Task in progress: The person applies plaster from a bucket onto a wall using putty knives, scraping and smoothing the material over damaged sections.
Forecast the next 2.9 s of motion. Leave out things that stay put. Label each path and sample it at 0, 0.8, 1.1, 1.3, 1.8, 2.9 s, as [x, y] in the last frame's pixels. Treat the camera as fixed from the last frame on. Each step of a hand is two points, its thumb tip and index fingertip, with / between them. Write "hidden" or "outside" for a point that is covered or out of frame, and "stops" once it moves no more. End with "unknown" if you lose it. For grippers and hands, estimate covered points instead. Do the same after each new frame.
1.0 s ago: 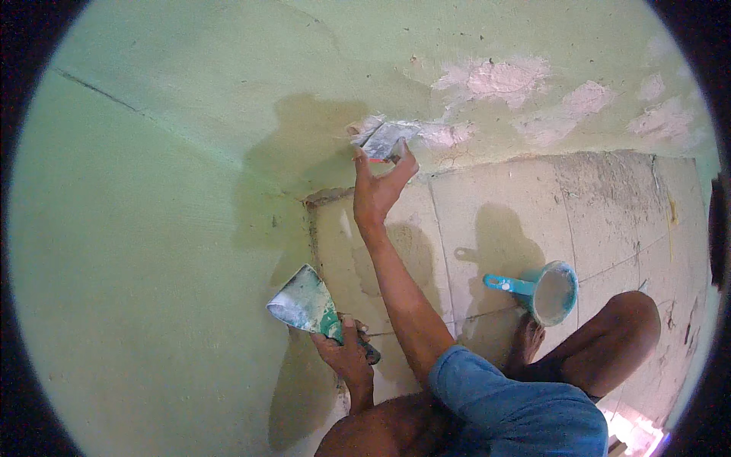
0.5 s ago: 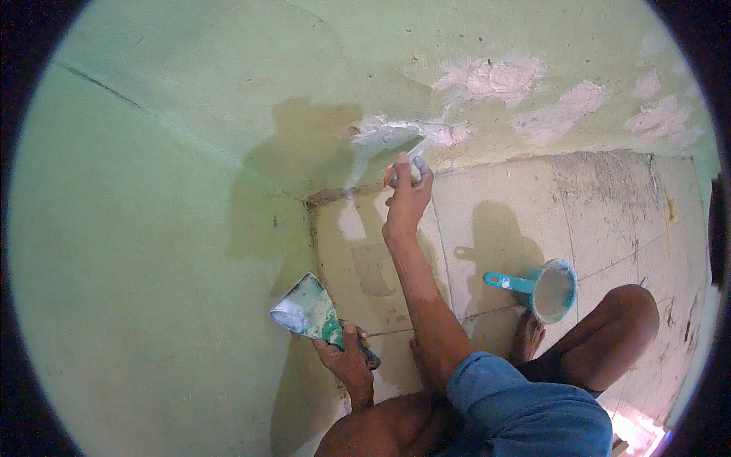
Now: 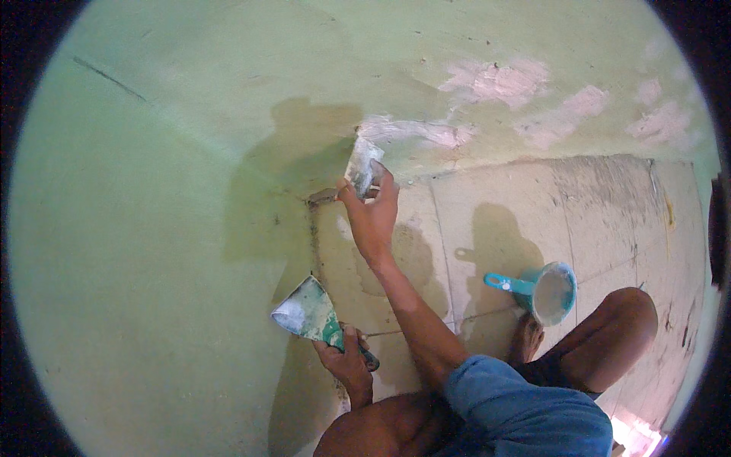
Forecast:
flat metal scraper with orange grip: [362, 167] [372, 168] [341, 174] [372, 160] [389, 207] [467, 192]
green-handled putty knife: [318, 319] [322, 320] [322, 319] [323, 320] [343, 301] [369, 261]
left hand: [350, 328]/[335, 326] [352, 331]/[338, 329] [352, 329]/[337, 328] [353, 331]/[337, 329] [356, 321]/[352, 312] [368, 295]/[365, 282]
right hand: [346, 183]/[378, 166] [348, 180]/[378, 169] [326, 191]/[361, 173] [350, 177]/[379, 166] [418, 202]/[388, 201] [472, 220]/[466, 200]

